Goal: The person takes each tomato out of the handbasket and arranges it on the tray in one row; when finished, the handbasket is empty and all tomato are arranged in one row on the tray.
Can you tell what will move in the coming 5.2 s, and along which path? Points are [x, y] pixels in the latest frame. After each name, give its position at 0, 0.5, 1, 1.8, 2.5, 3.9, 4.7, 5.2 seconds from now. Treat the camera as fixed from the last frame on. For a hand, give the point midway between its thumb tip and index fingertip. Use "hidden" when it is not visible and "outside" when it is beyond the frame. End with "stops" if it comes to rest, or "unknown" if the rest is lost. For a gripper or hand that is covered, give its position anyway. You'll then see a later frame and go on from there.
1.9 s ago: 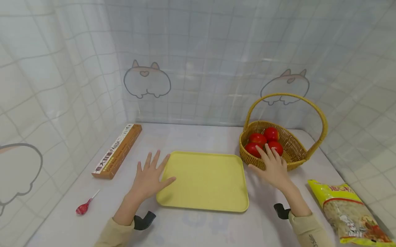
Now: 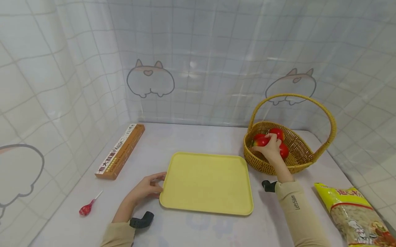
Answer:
red and yellow tomato: [261, 142] [258, 137] [245, 137] [218, 143] [200, 151] [178, 165] stops
right hand: [256, 143] [253, 135] [241, 137] [212, 143] [193, 151] [170, 165] [176, 161] [189, 154]

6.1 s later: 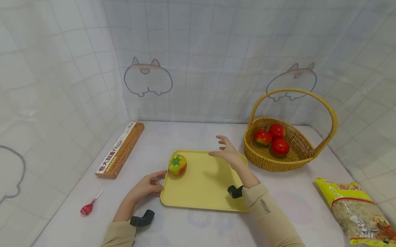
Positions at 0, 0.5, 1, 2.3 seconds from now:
right hand: [208, 145] [222, 140] [235, 133] [270, 111]

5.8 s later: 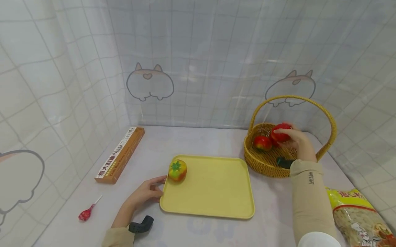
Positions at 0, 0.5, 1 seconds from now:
red and yellow tomato: [282, 133] [278, 128] [272, 127]

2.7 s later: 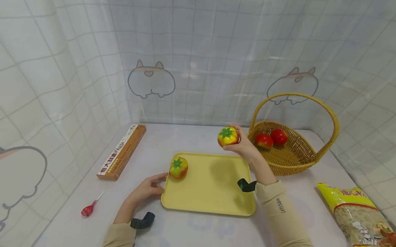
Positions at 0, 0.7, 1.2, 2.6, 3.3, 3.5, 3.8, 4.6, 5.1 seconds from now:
red and yellow tomato: [228, 137] [208, 151] [198, 163] [196, 170] stops
right hand: [222, 137] [202, 149] [193, 162] [204, 155] [222, 143] [228, 141] [238, 138] [258, 128] [261, 119]

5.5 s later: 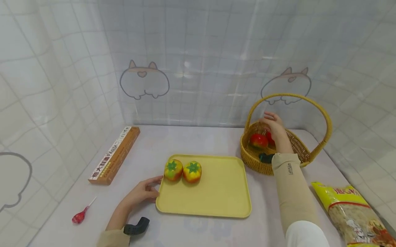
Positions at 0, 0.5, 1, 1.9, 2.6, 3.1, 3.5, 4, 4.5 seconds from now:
red and yellow tomato: [259, 141] [259, 141] [260, 141] [263, 133] [264, 122] [260, 120] [252, 126] [242, 135] [227, 149]
right hand: [258, 115] [257, 120] [252, 131] [252, 129] [260, 121] [257, 117] [246, 121] [236, 132] [221, 146]

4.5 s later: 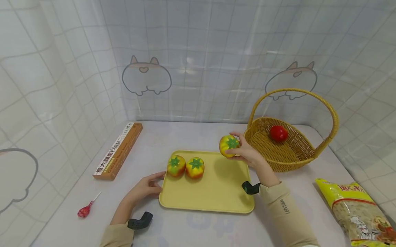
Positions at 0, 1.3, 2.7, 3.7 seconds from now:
red and yellow tomato: [230, 146] [214, 167] stops
right hand: [223, 143] [206, 165] [238, 136] [265, 114]

